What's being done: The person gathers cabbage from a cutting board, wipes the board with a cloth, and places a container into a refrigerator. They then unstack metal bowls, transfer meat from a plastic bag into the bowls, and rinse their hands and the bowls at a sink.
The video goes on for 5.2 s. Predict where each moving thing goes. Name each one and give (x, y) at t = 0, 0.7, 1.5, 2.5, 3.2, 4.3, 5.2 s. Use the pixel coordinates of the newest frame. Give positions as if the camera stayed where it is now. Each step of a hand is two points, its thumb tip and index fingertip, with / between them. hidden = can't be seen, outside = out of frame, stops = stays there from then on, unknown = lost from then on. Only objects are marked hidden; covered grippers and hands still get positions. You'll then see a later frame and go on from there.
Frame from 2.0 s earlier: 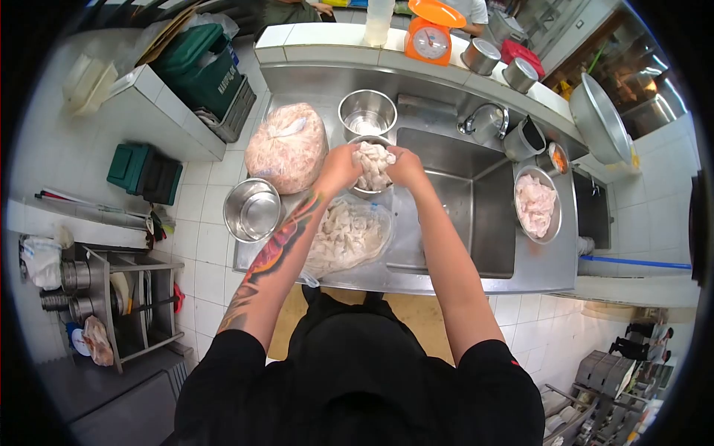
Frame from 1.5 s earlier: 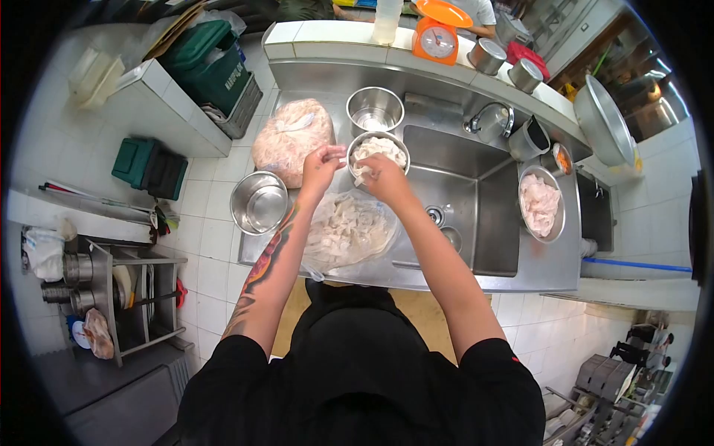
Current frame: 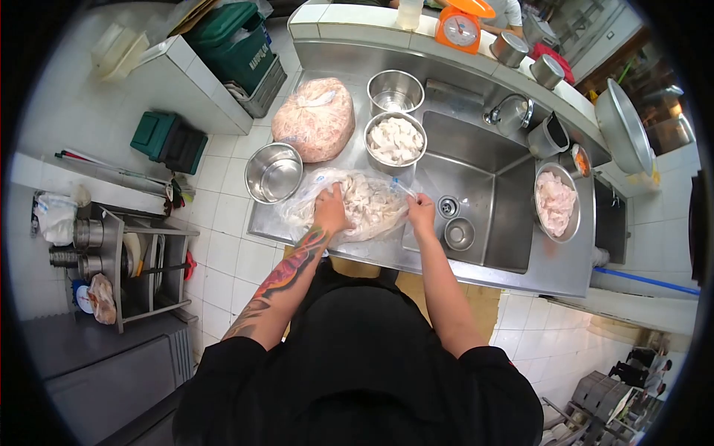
clear plastic zip bag: (357, 205) (357, 208) (370, 210) (372, 206) (372, 206) (354, 206) (345, 209)
small handful of white meat pieces: hidden (339, 187) (409, 137) (402, 134) hidden hidden hidden
left hand: (350, 221)/(334, 180) (337, 191)/(339, 178) (400, 139)/(406, 124) (380, 143)/(387, 132) (344, 190)/(346, 179) (329, 193)/(322, 174) (325, 182)/(328, 184)
right hand: (408, 193)/(407, 197) (404, 204)/(408, 200) (408, 212)/(413, 205) (427, 136)/(429, 130) (411, 137)/(412, 132) (400, 202)/(412, 194) (366, 176)/(365, 169)

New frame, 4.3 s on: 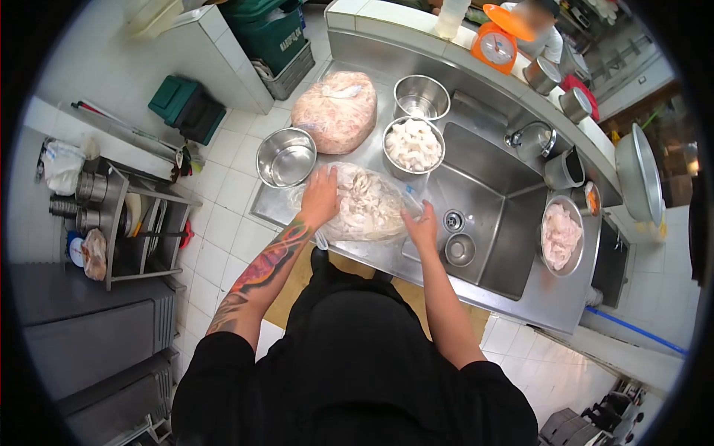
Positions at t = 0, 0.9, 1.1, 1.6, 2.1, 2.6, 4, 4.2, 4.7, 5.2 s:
clear plastic zip bag: (361, 204) (352, 206) (352, 203) (284, 120) (275, 146) (268, 141) (265, 131) (266, 125) (272, 129) (254, 136)
left hand: (339, 188)/(336, 167) (337, 175)/(339, 177) (336, 172)/(342, 178) (270, 84)/(282, 86) (261, 114)/(268, 113) (264, 119)/(271, 115) (260, 100)/(274, 95) (253, 99)/(265, 90) (295, 149)/(274, 126) (251, 143)/(255, 131)
right hand: (408, 208)/(421, 203) (379, 177)/(379, 170) (382, 174)/(380, 163) (333, 101)/(336, 88) (320, 142)/(320, 130) (307, 119)/(303, 120) (272, 143)/(279, 127) (281, 136)/(289, 115) (275, 111)/(269, 115) (288, 146)/(284, 127)

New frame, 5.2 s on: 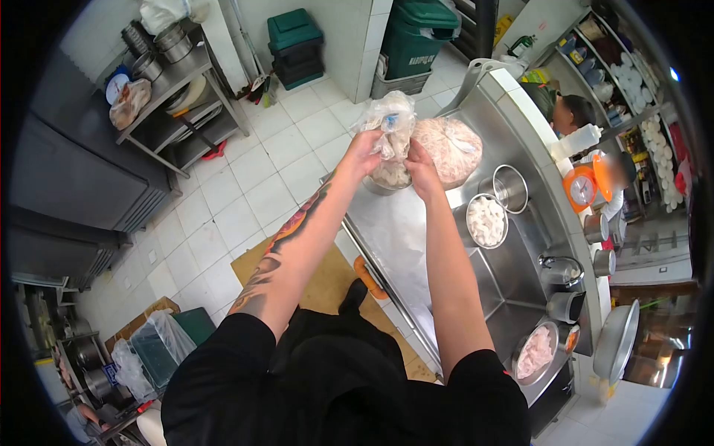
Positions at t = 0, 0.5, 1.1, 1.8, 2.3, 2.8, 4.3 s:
clear plastic zip bag: (389, 125) (378, 96) (402, 142) (85, 309) hidden hidden hidden
steel bowl: (388, 172) (388, 172) (388, 172) (388, 172) (388, 172) (388, 172) (432, 211)
left hand: (383, 128)/(390, 121) (375, 102)/(389, 97) (398, 145)/(400, 141) (95, 313)/(84, 316) (152, 351)/(138, 347) (285, 182)/(289, 165) (434, 203)/(440, 198)
right hand: (405, 154)/(408, 136) (392, 154)/(389, 153) (420, 145)/(407, 139) (100, 299)/(96, 291) (183, 220)/(184, 218) (432, 150)/(425, 147) (514, 219)/(514, 208)

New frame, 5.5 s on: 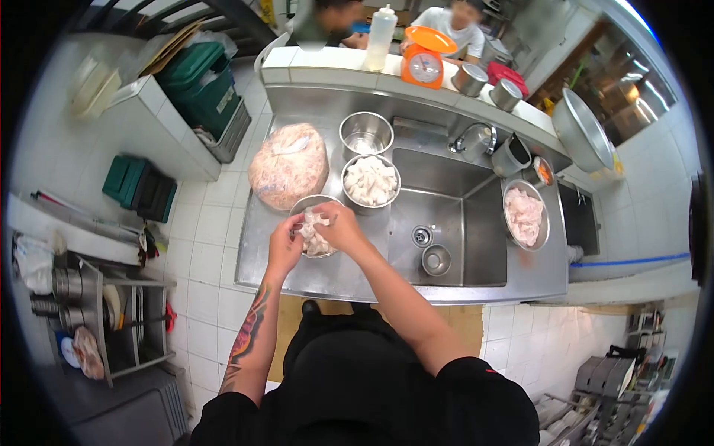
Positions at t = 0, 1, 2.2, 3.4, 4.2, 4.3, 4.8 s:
left hand: (299, 231)/(301, 212) (446, 195)/(445, 194) (449, 169)/(455, 171) (463, 182)/(466, 178) (467, 177)/(470, 175) (466, 176)/(466, 173) (467, 177)/(466, 181)
right hand: (320, 220)/(315, 211) (459, 163)/(455, 160) (455, 168)/(452, 172) (452, 168)/(447, 171) (460, 163)/(455, 168) (464, 163)/(456, 167) (462, 169)/(454, 176)

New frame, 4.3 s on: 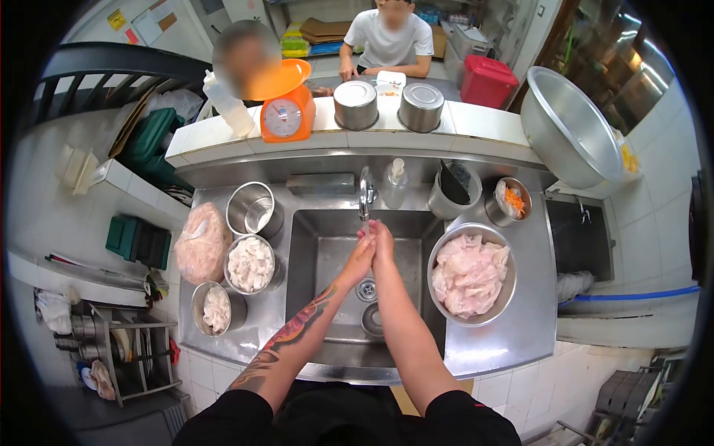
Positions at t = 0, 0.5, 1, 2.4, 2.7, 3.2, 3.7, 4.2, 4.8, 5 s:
steel bowl: (252, 264) (252, 264) (252, 264) (252, 264) (252, 264) (260, 262) (257, 279) (187, 214) (195, 201) (195, 201)
large tied bag of pink meat: (202, 243) (202, 243) (202, 243) (202, 243) (202, 243) (202, 245) (201, 249) (195, 268) stops
left hand: (370, 238)/(376, 232) (371, 240)/(375, 243) (362, 234)/(374, 233) (283, 342)/(288, 328) (198, 255)/(198, 245) (203, 256)/(185, 231) (193, 263)/(185, 250) (184, 284)/(177, 269) (173, 293)/(171, 284) (188, 289)/(186, 287)
right hand: (374, 218)/(367, 222) (365, 230)/(358, 239) (362, 218)/(362, 230) (337, 311)/(342, 306) (286, 322)/(292, 314) (268, 282)/(275, 278) (264, 302)/(271, 298) (191, 228)/(198, 224) (197, 227)/(199, 222) (302, 242)/(298, 240)

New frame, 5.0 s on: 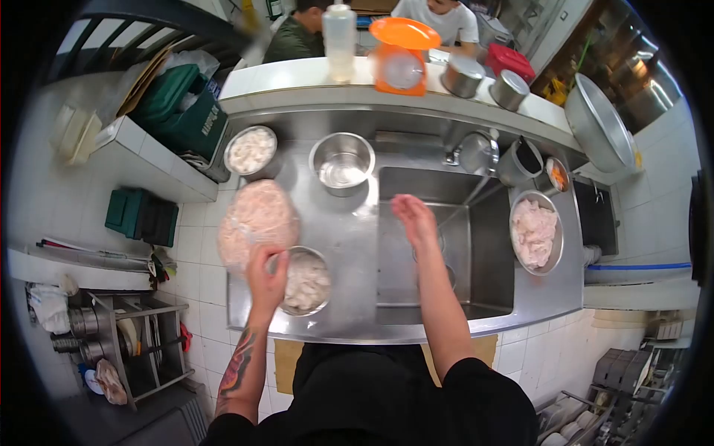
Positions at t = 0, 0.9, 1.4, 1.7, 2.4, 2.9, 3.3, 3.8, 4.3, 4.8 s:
empty steel bowl: (341, 162) (341, 162) (341, 162) (341, 162) (341, 162) (342, 163) (340, 166) (402, 194) (451, 195) (467, 214)
left hand: (285, 251)/(282, 249) (460, 193)/(465, 191) (469, 202)/(470, 197) (426, 254)/(422, 245) (357, 324)/(360, 313) (341, 176)/(339, 186) (341, 184)/(337, 188) (385, 206)/(380, 213) (435, 199)/(427, 203) (455, 196)/(451, 183)
right hand: (410, 196)/(404, 194) (466, 184)/(456, 180) (461, 178)/(454, 181) (481, 160)/(473, 157) (415, 277)/(416, 272) (434, 255)/(431, 256) (462, 184)/(458, 181) (456, 181)/(447, 185) (447, 193)/(434, 194) (469, 195)/(457, 193)

